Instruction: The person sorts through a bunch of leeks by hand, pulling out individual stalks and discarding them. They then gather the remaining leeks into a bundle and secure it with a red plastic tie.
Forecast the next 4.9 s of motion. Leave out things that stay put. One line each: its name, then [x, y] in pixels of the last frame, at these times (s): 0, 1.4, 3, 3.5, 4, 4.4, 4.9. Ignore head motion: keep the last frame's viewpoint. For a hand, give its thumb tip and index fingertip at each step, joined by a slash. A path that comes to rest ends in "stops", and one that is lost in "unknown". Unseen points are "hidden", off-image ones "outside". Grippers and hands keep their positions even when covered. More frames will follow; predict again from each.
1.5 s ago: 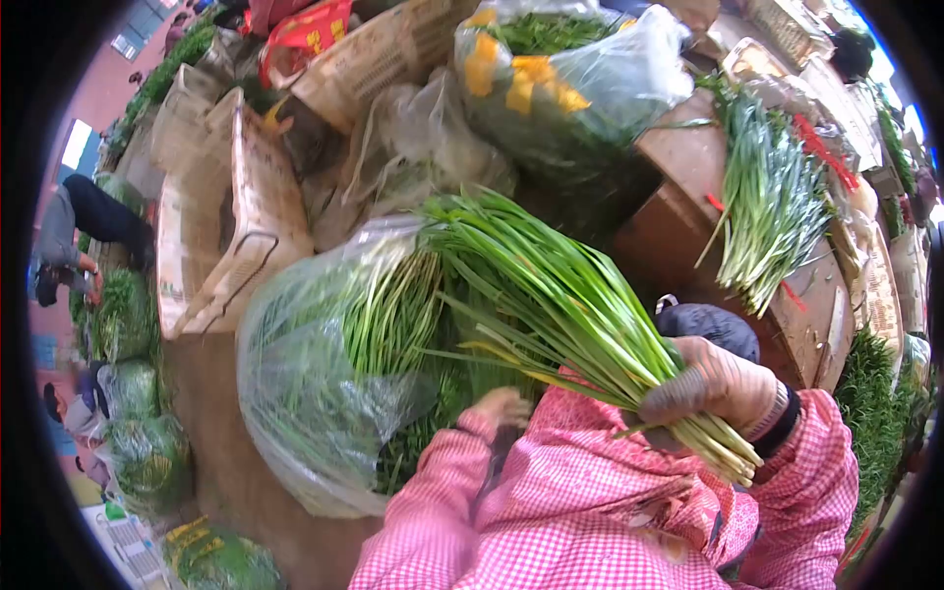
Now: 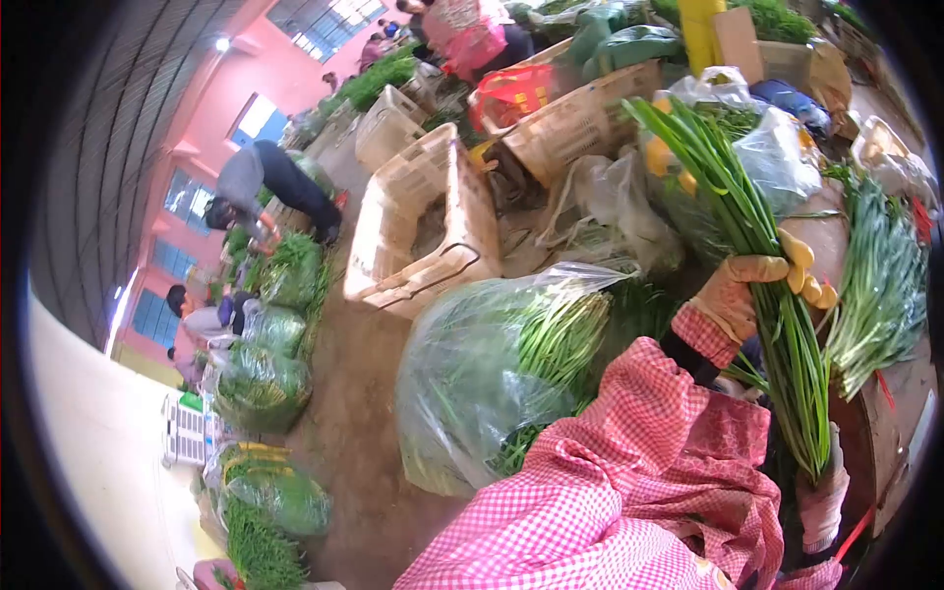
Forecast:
bunch of green leeks: [760, 265] [904, 392] [735, 372] [733, 378] [704, 376] [687, 378] [689, 374]
right hand: [809, 465]/[836, 423] [863, 443]/[839, 411] [869, 436]/[864, 433] [820, 443]/[819, 428] [825, 483]/[827, 481] [810, 426]/[808, 421] [822, 436]/[823, 429]

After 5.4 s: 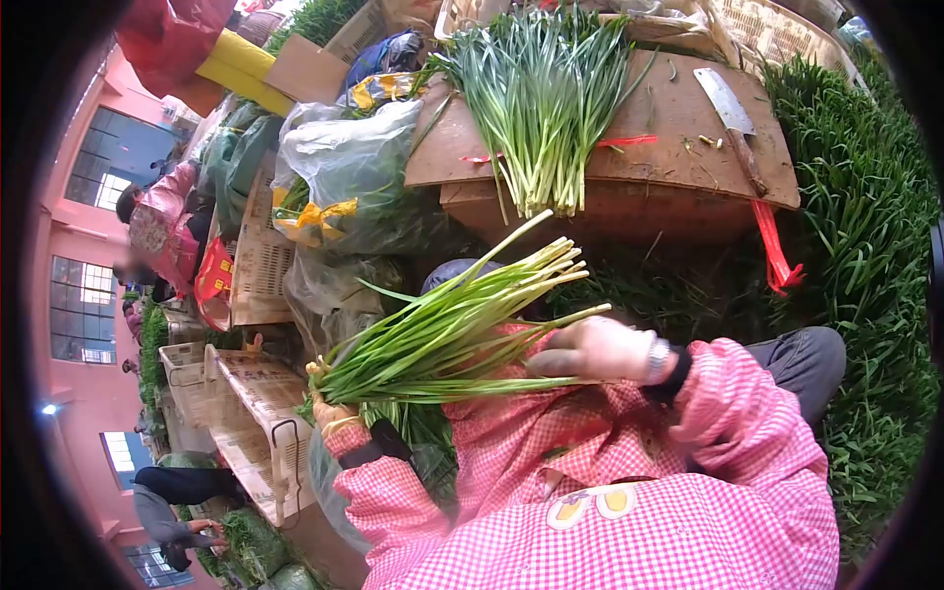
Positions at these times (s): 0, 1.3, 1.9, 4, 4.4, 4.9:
left hand: [308, 374]/[308, 365] [324, 384]/[324, 364] [323, 377]/[319, 360] [320, 386]/[324, 366] stops
right hand: [549, 369]/[547, 355] [619, 317]/[625, 320] [573, 344]/[568, 344] [528, 336]/[517, 318] [620, 297]/[629, 276] [618, 273]/[620, 279]

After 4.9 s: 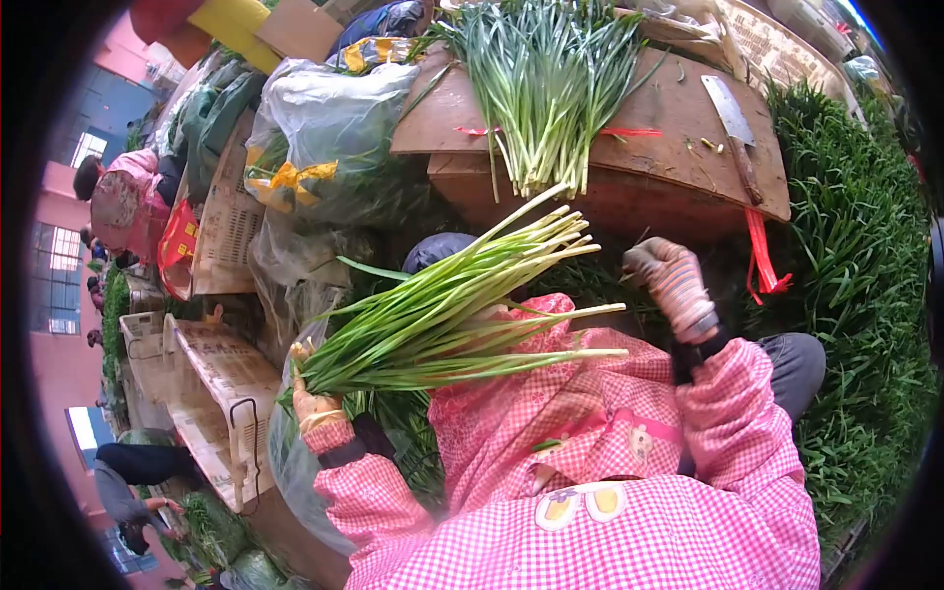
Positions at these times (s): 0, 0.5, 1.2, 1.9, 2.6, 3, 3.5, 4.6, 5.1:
bunch of green leeks: [431, 317] [433, 322] [432, 316] [435, 319] [423, 315] [431, 315] [433, 310] [431, 333] [420, 371]
left hand: [291, 363]/[292, 345] [280, 359]/[280, 341] [286, 359]/[289, 343] [297, 363]/[303, 345] [293, 364]/[294, 346] [292, 368]/[297, 345] [292, 357]/[302, 345] [281, 354]/[282, 349] [260, 354]/[262, 369]
right hand: [621, 262]/[621, 268] [559, 302]/[549, 297] [561, 261]/[561, 245] [657, 295]/[639, 293] [493, 341]/[489, 328] [575, 404]/[566, 404] [578, 253]/[566, 247] [624, 261]/[611, 251] [608, 262]/[605, 241]

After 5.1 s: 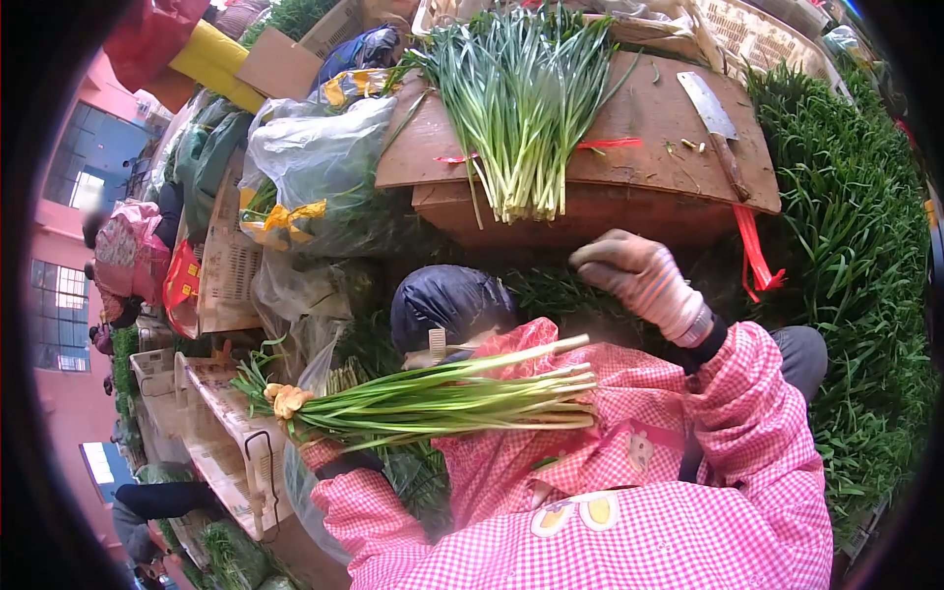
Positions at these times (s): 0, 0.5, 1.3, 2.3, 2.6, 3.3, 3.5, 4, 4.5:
bunch of green leeks: [420, 398] [420, 396] [415, 392] [397, 356] [393, 358] [390, 363] [389, 359] [373, 369] [361, 369]
left hand: [267, 391]/[270, 405] [252, 381]/[257, 388] [227, 366]/[234, 378] [233, 347]/[242, 330] [230, 355]/[238, 351] [235, 363]/[237, 346] [230, 361]/[232, 340] [234, 367]/[231, 344] [232, 368]/[234, 353]
right hand: [585, 284]/[581, 262] [629, 306]/[632, 300] [549, 389]/[533, 363] [571, 288]/[570, 280] [500, 315]/[490, 302] [678, 310]/[671, 295] [536, 340]/[517, 328] [450, 367]/[431, 355] [456, 353]/[432, 326]

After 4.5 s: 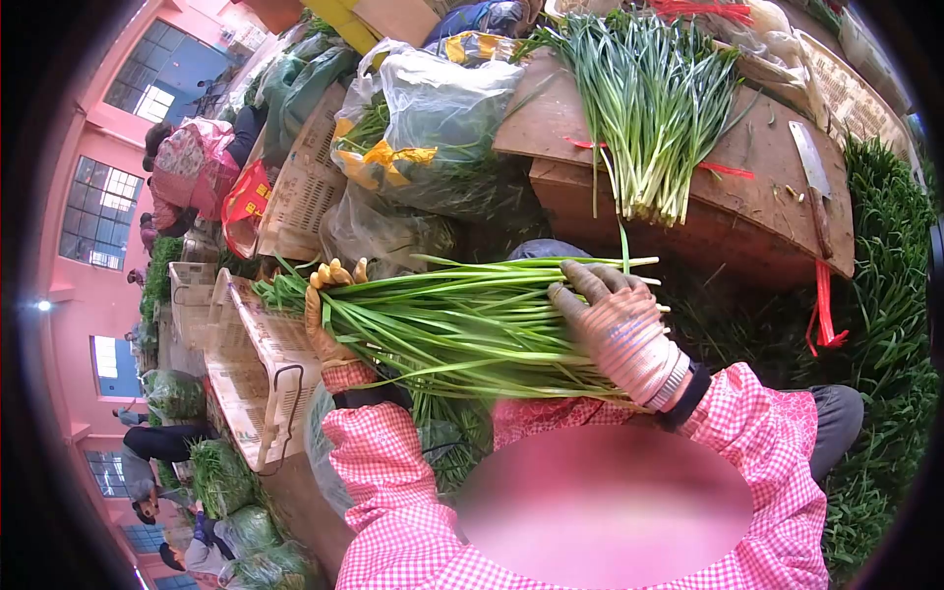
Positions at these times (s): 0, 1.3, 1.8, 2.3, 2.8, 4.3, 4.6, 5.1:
bunch of green leeks: [469, 324] [482, 323] [483, 324] [482, 325] [471, 321] [484, 331] [478, 322] [427, 256]
left hand: [308, 292]/[316, 276] [307, 286]/[318, 274] [307, 281]/[324, 267] [292, 283]/[305, 279] [289, 285]/[305, 277] [284, 288]/[295, 297] [250, 252]/[257, 280] [192, 80]/[213, 48]
right hand: [575, 330]/[558, 297] [627, 273]/[637, 234] [660, 295]/[657, 279] [662, 327]/[647, 306] [680, 329]/[659, 326] [755, 317]/[759, 292] [603, 324]/[605, 276] [587, 431]/[535, 369]

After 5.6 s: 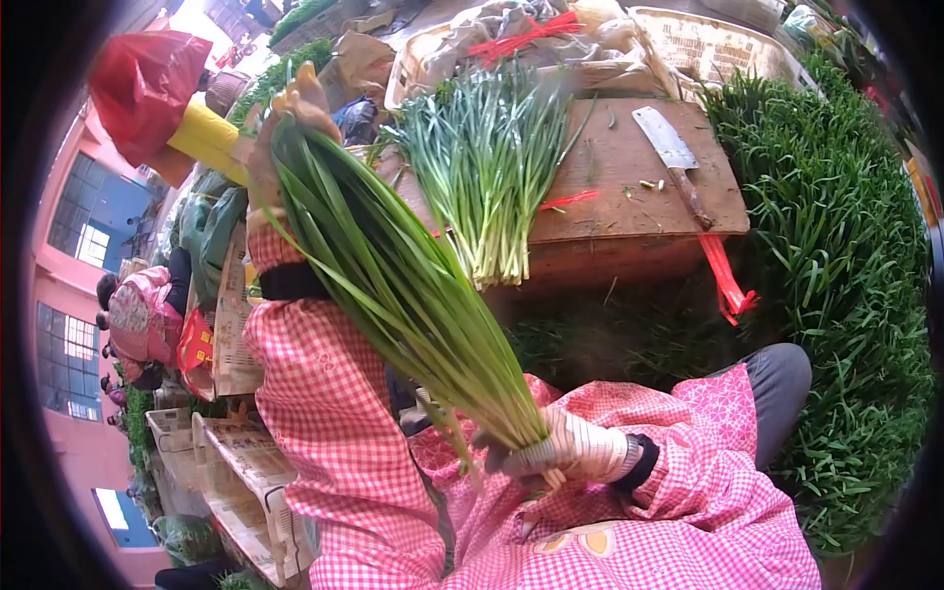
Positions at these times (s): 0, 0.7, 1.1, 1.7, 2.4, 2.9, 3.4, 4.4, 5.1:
bunch of green leeks: [401, 288] [454, 252] [626, 195] [632, 230] [619, 220] [619, 222] [626, 226] [624, 227] [635, 237]
left hand: [276, 121]/[303, 77] [352, 73]/[378, 56] [440, 68]/[462, 97] [635, 311]/[663, 319] [639, 294]/[663, 295] [642, 305]/[667, 299] [638, 325]/[640, 320] [627, 327]/[624, 309] [636, 356]/[648, 346]
right hand: [508, 469]/[485, 437] [519, 433]/[474, 413] [629, 323]/[597, 324] [636, 329]/[611, 348] [663, 416]/[656, 414] [632, 370]/[619, 347] [632, 274]/[629, 261] [640, 266]/[637, 248] [643, 272]/[639, 266]

